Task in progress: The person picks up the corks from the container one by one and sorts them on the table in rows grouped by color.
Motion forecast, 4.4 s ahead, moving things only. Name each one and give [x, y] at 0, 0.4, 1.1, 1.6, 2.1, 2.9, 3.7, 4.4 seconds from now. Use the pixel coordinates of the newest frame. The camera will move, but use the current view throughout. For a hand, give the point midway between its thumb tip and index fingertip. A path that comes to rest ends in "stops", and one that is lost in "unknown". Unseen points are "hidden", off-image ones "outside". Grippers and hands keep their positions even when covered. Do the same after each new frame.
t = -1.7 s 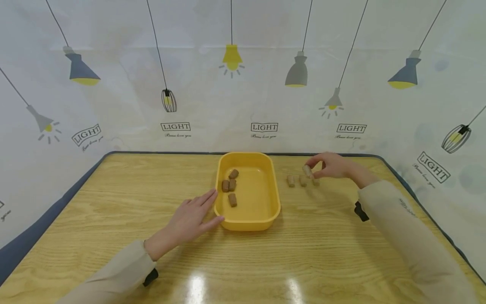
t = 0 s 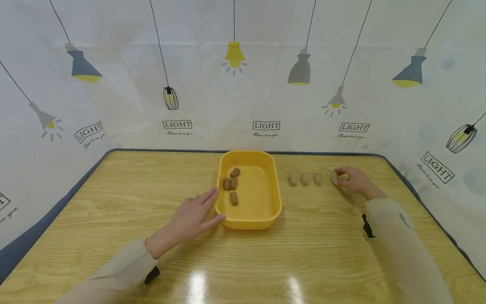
right hand: [331, 175] [331, 176] [326, 160] [293, 144] [260, 143] [240, 157] [236, 168] [234, 171]

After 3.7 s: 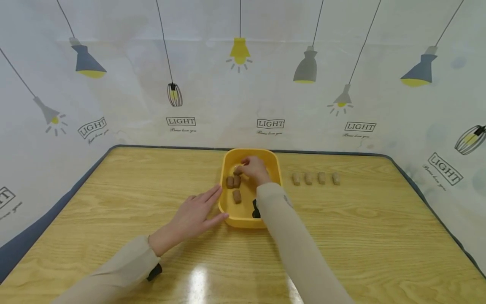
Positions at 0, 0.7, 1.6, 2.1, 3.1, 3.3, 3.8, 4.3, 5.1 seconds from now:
dark brown cork: [238, 171] [239, 171] [245, 150] [253, 145] [276, 161] [283, 164] [300, 176] [305, 190] [300, 195]
right hand: [239, 166] [238, 170] [241, 155] [250, 151] [273, 162] [280, 165] [297, 175] [301, 188] [297, 193]

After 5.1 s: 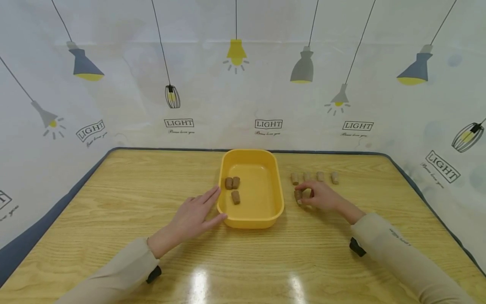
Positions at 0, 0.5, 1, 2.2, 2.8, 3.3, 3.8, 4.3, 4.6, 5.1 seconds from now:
dark brown cork: [236, 182] [236, 182] [236, 182] [236, 182] [236, 182] [236, 182] [236, 182] [240, 178] [242, 166] [254, 164]
right hand: [295, 193] [296, 190] [285, 169] [230, 157] [234, 165] [236, 176] [236, 182] [239, 174] [242, 167] [252, 163]

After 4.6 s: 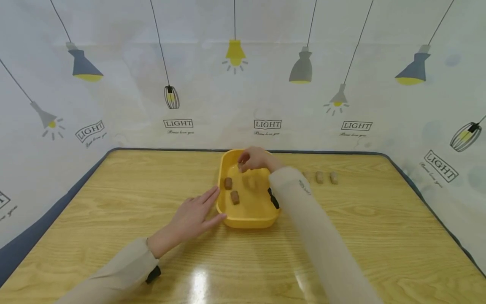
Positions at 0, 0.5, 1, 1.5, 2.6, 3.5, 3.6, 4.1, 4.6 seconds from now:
dark brown cork: [241, 166] [253, 164] [270, 167] [290, 170] [310, 194] stops
right hand: [241, 167] [251, 163] [267, 165] [287, 170] [308, 191] [308, 191] [308, 188] [297, 168] [272, 160]

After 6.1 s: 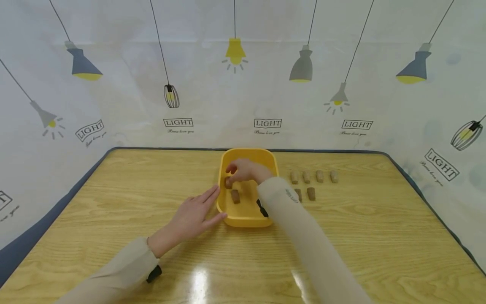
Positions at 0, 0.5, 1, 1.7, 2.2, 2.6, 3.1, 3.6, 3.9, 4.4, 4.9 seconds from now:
dark brown cork: [228, 182] [229, 182] [229, 180] [236, 165] [248, 164] [261, 170] [277, 175] [302, 176] [315, 181] [325, 190] [326, 193]
right hand: [228, 177] [230, 183] [230, 182] [237, 167] [249, 167] [260, 171] [275, 176] [299, 175] [311, 180] [321, 188] [322, 191]

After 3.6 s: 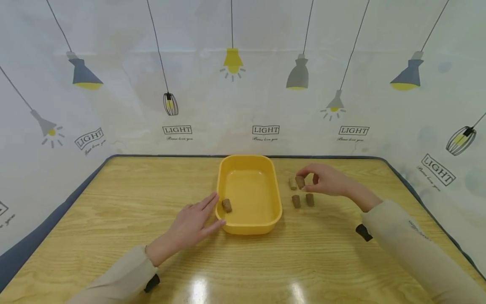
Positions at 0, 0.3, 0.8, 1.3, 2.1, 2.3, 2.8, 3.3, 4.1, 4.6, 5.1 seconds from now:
dark brown cork: [300, 182] [313, 186] [323, 196] stops
right hand: [297, 180] [309, 185] [319, 193] [321, 196] [321, 195] [322, 192] [309, 172] [277, 163] [233, 171] [228, 186] [229, 189]

